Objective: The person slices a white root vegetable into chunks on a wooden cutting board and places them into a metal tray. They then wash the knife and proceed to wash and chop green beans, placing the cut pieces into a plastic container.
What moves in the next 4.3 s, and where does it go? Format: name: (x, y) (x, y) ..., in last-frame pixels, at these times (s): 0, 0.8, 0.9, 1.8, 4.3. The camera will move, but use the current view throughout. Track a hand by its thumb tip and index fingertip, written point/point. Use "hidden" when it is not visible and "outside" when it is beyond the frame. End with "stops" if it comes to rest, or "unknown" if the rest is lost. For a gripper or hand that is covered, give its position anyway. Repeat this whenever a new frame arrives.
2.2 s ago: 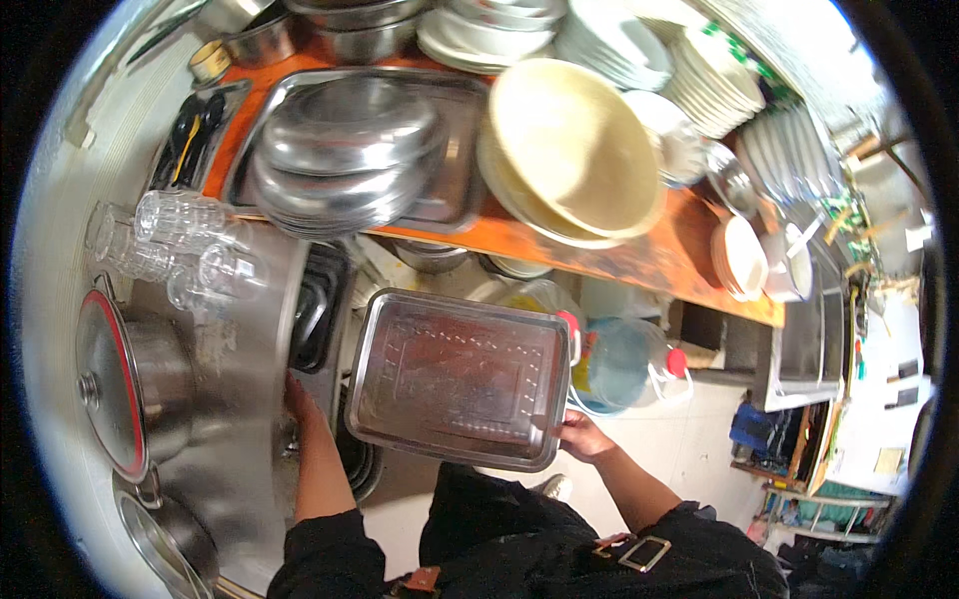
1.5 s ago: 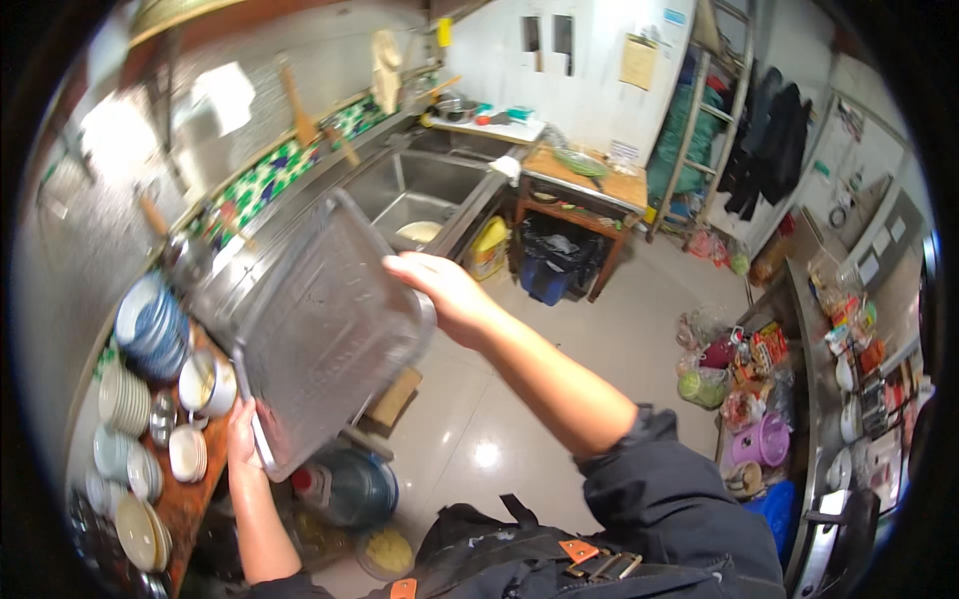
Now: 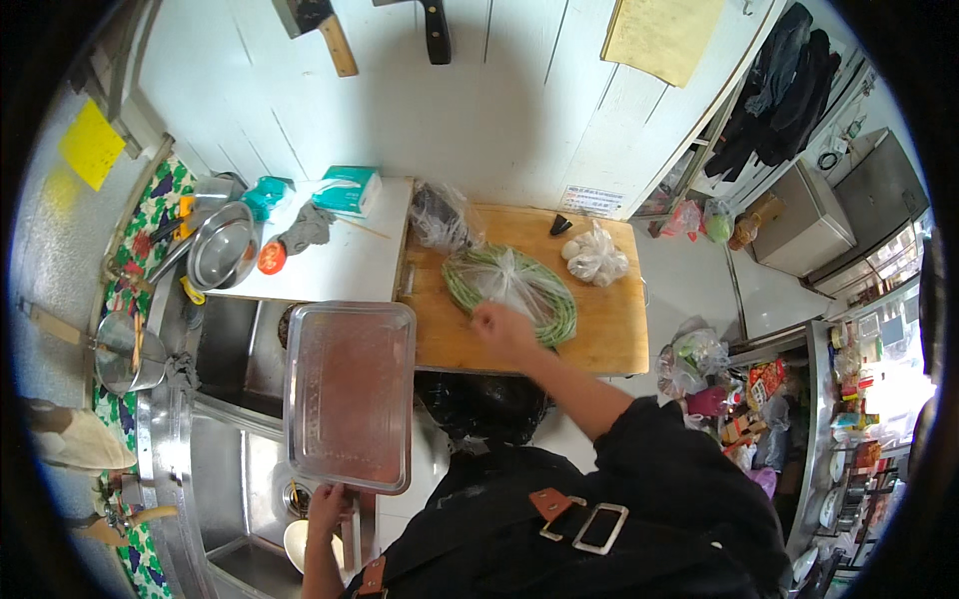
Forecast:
bunch of long green beans: (512, 297) (489, 322) (497, 327) (527, 330) outside
clear plastic bean bag: (508, 285) (511, 307) (517, 312) (514, 329) hidden
left hand: (340, 483)/(342, 494) (511, 280)/(516, 258) (521, 279)/(524, 257) (488, 313)/(492, 308) unknown
right hand: (472, 324)/(479, 319) (558, 247)/(557, 232) (549, 286)/(550, 268) (589, 287)/(585, 278) (505, 411)/(500, 393)

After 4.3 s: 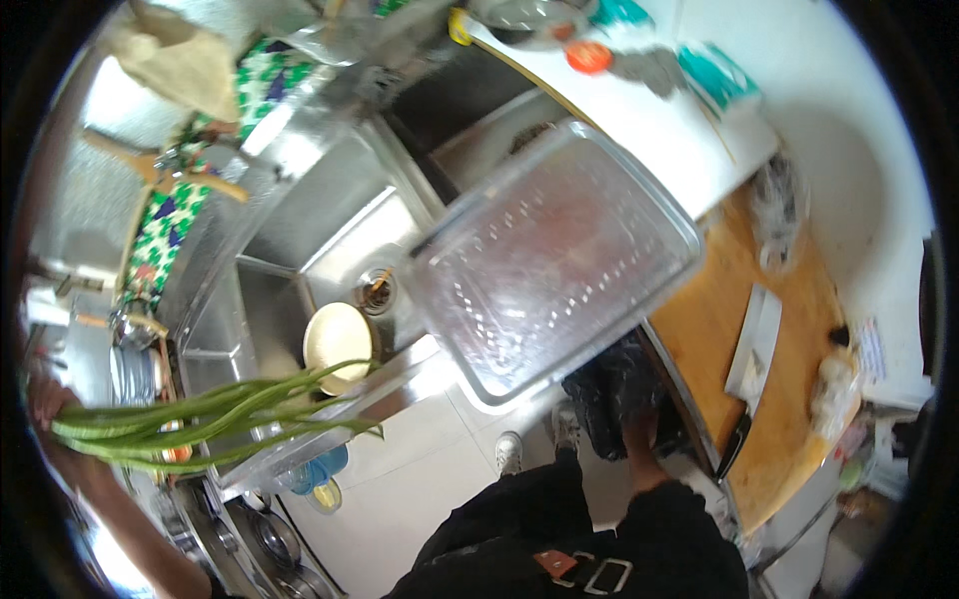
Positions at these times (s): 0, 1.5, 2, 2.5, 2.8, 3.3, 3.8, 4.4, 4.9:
bunch of long green beans: (187, 419) (316, 219) (324, 227) (304, 215) (299, 248) (262, 254) (263, 268) (254, 252) (252, 261)
chrome faucet lever: hidden (275, 125) (275, 125) (189, 149) (157, 172) stops
right hand: (625, 410)/(638, 392) (328, 243)/(347, 214) (325, 256)/(342, 224) (178, 176)/(184, 148) (192, 187)/(204, 176) (261, 206)/(271, 213) (259, 208)/(265, 219) (243, 193)/(255, 192) (238, 210)/(248, 216)

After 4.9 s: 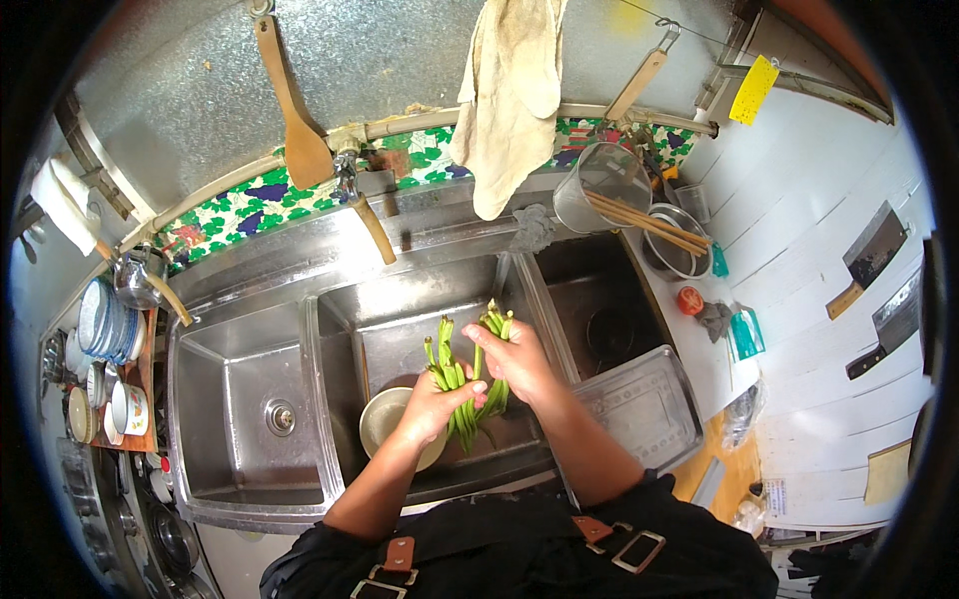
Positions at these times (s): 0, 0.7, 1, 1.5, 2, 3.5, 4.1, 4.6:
bunch of long green beans: (468, 377) (464, 389) (466, 389) (469, 386) (471, 388) (490, 377) (491, 393) (491, 382)
left hand: (481, 381)/(472, 379) (484, 384)/(482, 370) (490, 386)/(490, 370) (497, 392)/(495, 379) (479, 375)/(477, 369) (479, 353)/(492, 353) (493, 393)/(496, 393) (448, 339)/(451, 333)
right hand: (473, 327)/(474, 334) (461, 362)/(468, 363) (462, 359)/(469, 356) (469, 358)/(475, 354) (489, 338)/(492, 335) (497, 317)/(490, 326) (470, 354)/(464, 346) (501, 322)/(499, 320)

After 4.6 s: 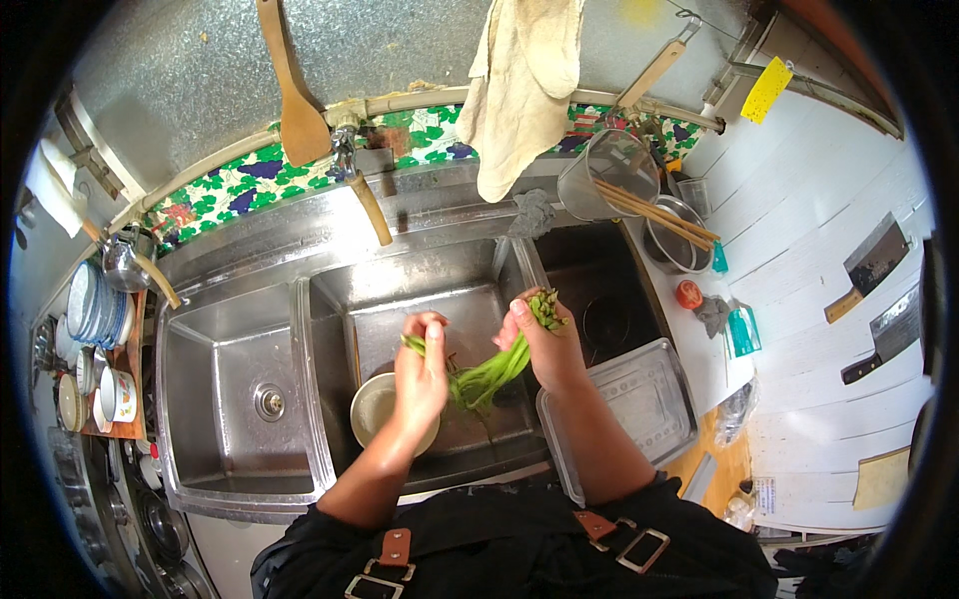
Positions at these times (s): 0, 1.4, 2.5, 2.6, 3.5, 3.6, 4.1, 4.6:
bunch of long green beans: (491, 371) (491, 289) (731, 519) (737, 514) (729, 482) (730, 476) (752, 454) (691, 461)
steel cleaver with black handle: hidden hidden (723, 497) (723, 497) (723, 497) (723, 497) (739, 515) (767, 502)
clear bag of white vegetables: hidden hidden (754, 528) (754, 528) (743, 502) (752, 505) stops
left hand: (449, 326)/(451, 319) (504, 356)/(505, 313) (632, 537)/(663, 502) (686, 529)/(717, 484) (732, 471)/(738, 463) (731, 468)/(739, 459) (761, 458)/(763, 442) (713, 471)/(724, 452)
right hand: (504, 309)/(502, 308) (466, 242)/(465, 249) (770, 498)/(760, 503) (755, 489)/(748, 492) (719, 509)/(748, 502) (707, 516)/(732, 508) (694, 538)/(698, 531) (725, 534)/(730, 528)

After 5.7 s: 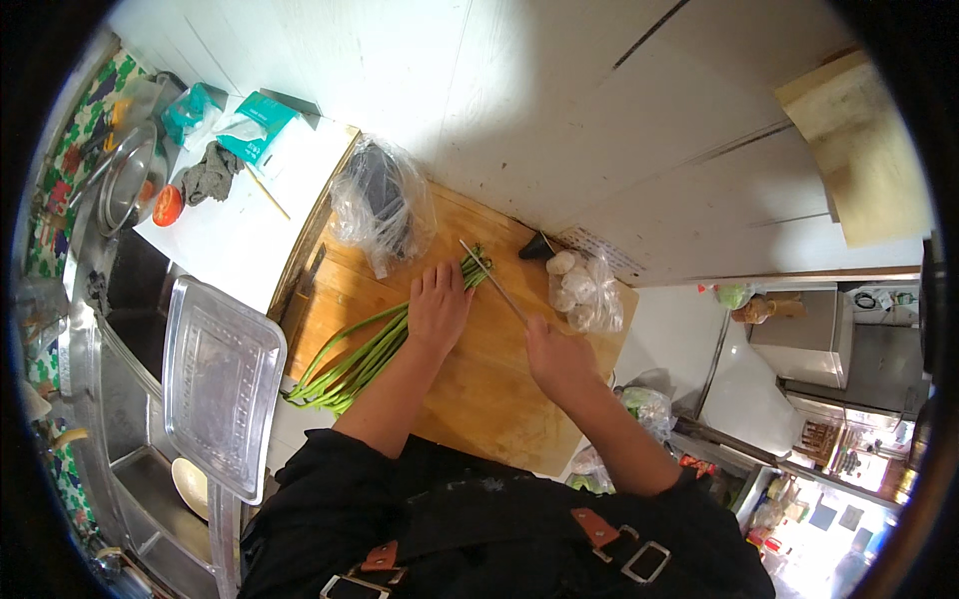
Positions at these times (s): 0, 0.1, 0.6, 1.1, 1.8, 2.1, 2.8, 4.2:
bunch of long green beans: (390, 337) (389, 337) (372, 307) (364, 303) (358, 304) (362, 300) (391, 335) (385, 346)
steel cleaver with black handle: (494, 280) (495, 281) (514, 327) (516, 379) (516, 379) (516, 379) (516, 379) (491, 293)
left hand: (469, 291)/(454, 259) (469, 292)/(455, 261) (442, 276)/(428, 246) (429, 270)/(416, 241) (429, 256)/(410, 234) (433, 257)/(413, 231) (475, 291)/(454, 255) (452, 310)/(444, 307)
right hand: (527, 337)/(539, 335) (525, 333)/(536, 331) (541, 386)/(543, 362) (481, 280)/(491, 245) (387, 451)/(375, 427) (420, 448)/(406, 432) (482, 276)/(470, 255) (524, 334)/(536, 332)

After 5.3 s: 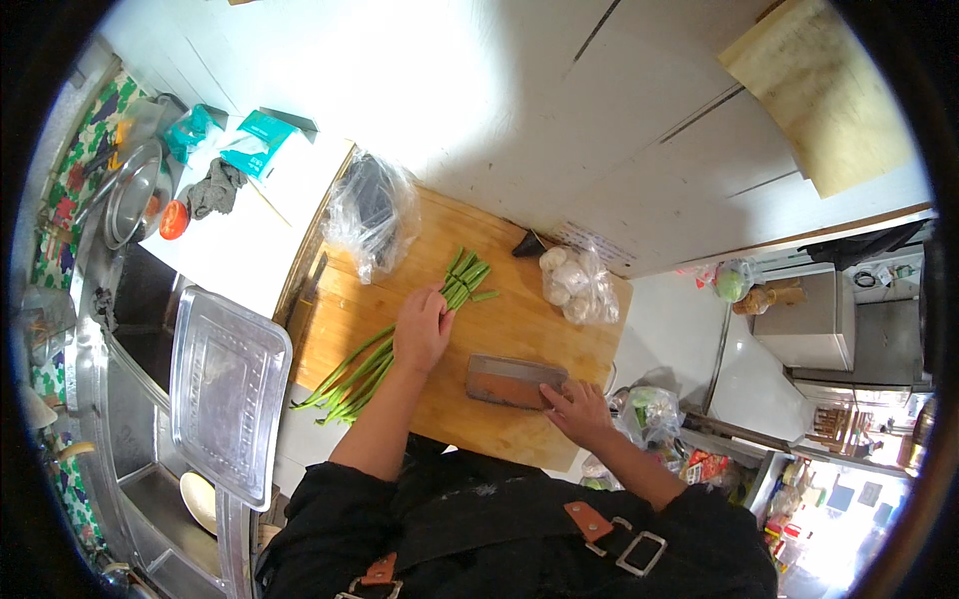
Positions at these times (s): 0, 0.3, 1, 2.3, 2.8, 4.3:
bunch of long green beans: (387, 352) (385, 352) (381, 386) (387, 357) stops
steel cleaver with black handle: (518, 383) (518, 384) (518, 384) (518, 384) (528, 328) (516, 391)
handful of short green bean pieces: (469, 273) (461, 278) (250, 350) stops
left hand: (448, 312)/(439, 310) (450, 313)/(441, 310) (468, 309)/(462, 299) (448, 323)/(438, 312) stops
right hand: (552, 407)/(544, 381) (477, 284)/(461, 260) (272, 341)/(261, 330) (511, 341)/(499, 313) (561, 373)/(566, 361) (561, 410)/(543, 395)

